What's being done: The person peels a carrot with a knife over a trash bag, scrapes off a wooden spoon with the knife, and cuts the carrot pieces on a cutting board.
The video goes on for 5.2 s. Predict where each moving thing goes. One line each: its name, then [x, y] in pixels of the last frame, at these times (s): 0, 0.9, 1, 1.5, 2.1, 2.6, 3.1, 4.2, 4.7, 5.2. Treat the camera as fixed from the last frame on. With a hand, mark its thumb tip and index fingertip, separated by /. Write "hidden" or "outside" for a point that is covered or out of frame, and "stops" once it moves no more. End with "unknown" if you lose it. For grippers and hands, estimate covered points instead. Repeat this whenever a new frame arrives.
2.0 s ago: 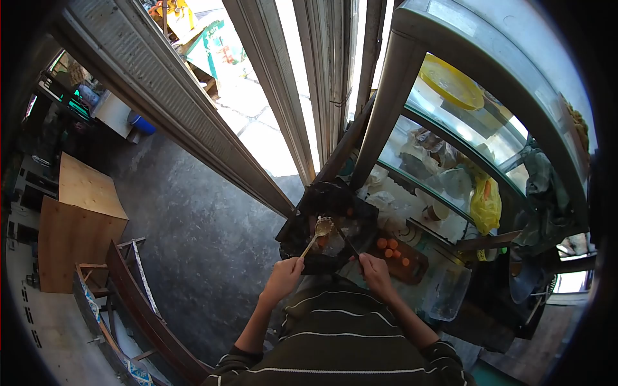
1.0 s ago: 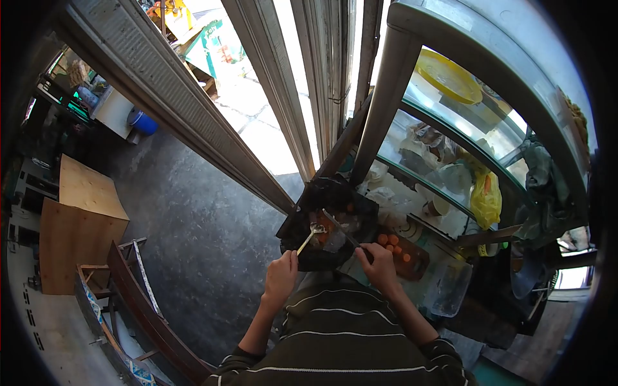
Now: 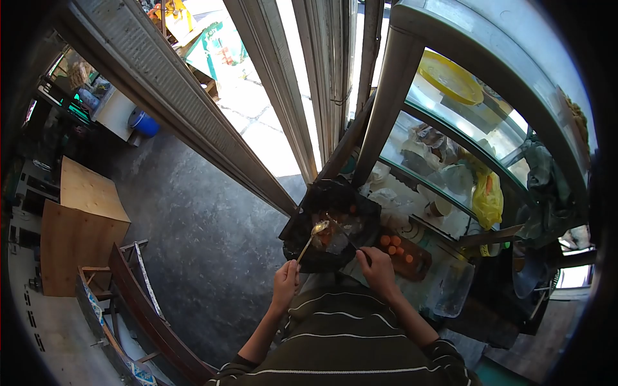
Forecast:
gold-coloured long spoon: [311, 240] [311, 244] [311, 241] [309, 238] [319, 248] [317, 245] [318, 242] [321, 241] stops
left hand: [293, 260]/[298, 273] [292, 263]/[292, 274] [291, 263]/[291, 274] [291, 262]/[293, 274] [304, 268]/[299, 280] [304, 266]/[300, 278] [303, 263]/[299, 275] [305, 262]/[301, 273] stops

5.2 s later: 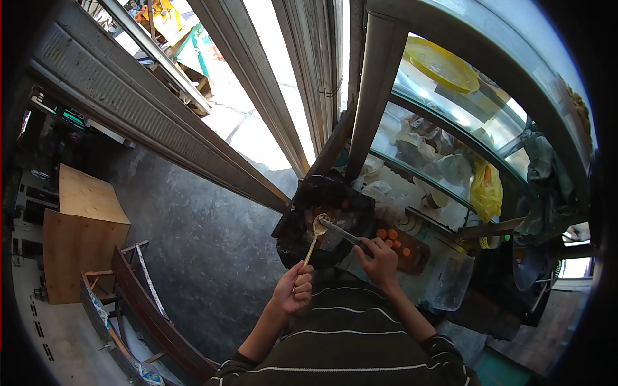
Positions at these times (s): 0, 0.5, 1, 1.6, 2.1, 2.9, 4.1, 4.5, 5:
gold-coloured long spoon: [315, 238] [317, 237] [311, 236] [312, 235] [318, 237] [315, 236] [303, 232] [303, 234] [301, 240]
left hand: [301, 261]/[297, 273] [304, 260]/[299, 272] [298, 258]/[294, 271] [300, 259]/[296, 272] [305, 261]/[306, 279] [301, 260]/[302, 276] [291, 259]/[294, 274] [291, 263]/[293, 277] [288, 267]/[289, 284]
right hand: [358, 248]/[363, 240] [358, 245]/[362, 238] [357, 247]/[362, 239] [356, 244]/[362, 236] [359, 237]/[349, 248] [353, 250]/[343, 265] [358, 263]/[357, 248] [360, 256]/[358, 241] [358, 258]/[355, 245]

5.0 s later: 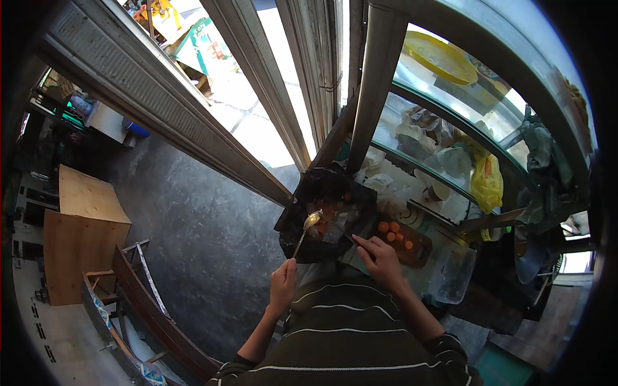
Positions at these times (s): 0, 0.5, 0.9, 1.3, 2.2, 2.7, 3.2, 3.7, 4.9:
gold-coloured long spoon: [304, 232] [298, 230] [307, 232] [305, 228] [293, 217] [383, 239] [449, 276] [447, 270] [457, 254]
kitchen knife with dark handle: [350, 236] [354, 233] [353, 227] [353, 230] [381, 245] [397, 270] [415, 300] [424, 308] [453, 297]
left hand: [291, 260]/[293, 276] [287, 260]/[289, 277] [293, 260]/[292, 274] [292, 257]/[294, 273] [299, 247]/[288, 255] [362, 258]/[355, 262] [442, 281]/[438, 284] [445, 275]/[443, 268] [446, 266]/[445, 262]
right hand: [362, 249]/[359, 236] [362, 244]/[362, 233] [364, 245]/[365, 230] [363, 246]/[363, 232] [392, 260]/[392, 251] [403, 282]/[406, 275] [414, 305]/[418, 301] [418, 320]/[426, 314] [453, 303]/[455, 304]

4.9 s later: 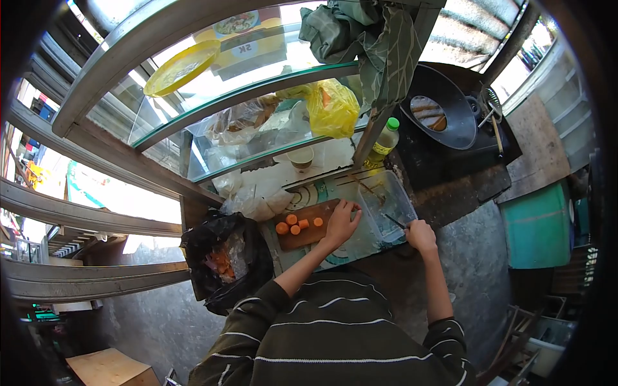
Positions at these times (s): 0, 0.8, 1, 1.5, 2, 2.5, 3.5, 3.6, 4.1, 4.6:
kitchen knife with dark handle: [402, 226] [400, 226] [396, 227] [335, 234] [315, 230] [340, 235] [341, 228] [345, 228] [352, 237] [353, 243]
left hand: [360, 212]/[357, 209] [360, 214]/[358, 211] [358, 215]/[355, 211] [295, 219]/[294, 212] [204, 266]/[203, 264] [204, 268]/[203, 265] [292, 246]/[289, 235] [315, 241]/[313, 227] [303, 228]/[305, 220] [321, 227]/[314, 215]
right hand: [407, 231]/[410, 229] [408, 232]/[408, 229] [406, 233]/[405, 230] [355, 242]/[349, 237] [324, 240]/[323, 232] [344, 243]/[348, 237] [349, 237]/[353, 237] [354, 241]/[359, 241] [361, 242]/[356, 251] [360, 249]/[358, 260]

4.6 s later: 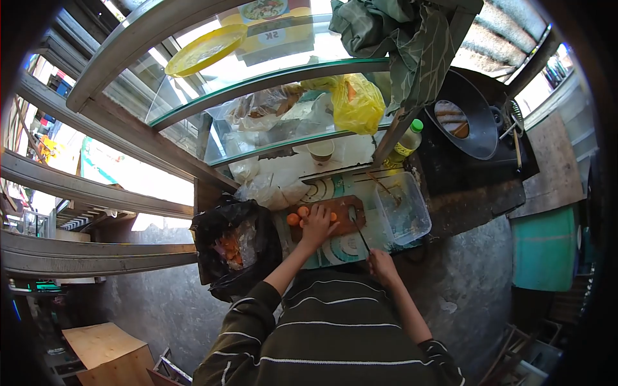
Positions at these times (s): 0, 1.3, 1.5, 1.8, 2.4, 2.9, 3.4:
kitchen knife with dark handle: [365, 242] [340, 228] [339, 227] [338, 226] [340, 230] stops
right hand: [371, 249]/[367, 260] [344, 231]/[346, 245] [343, 229]/[345, 243] [341, 228]/[341, 239] [342, 235]/[345, 244] stops

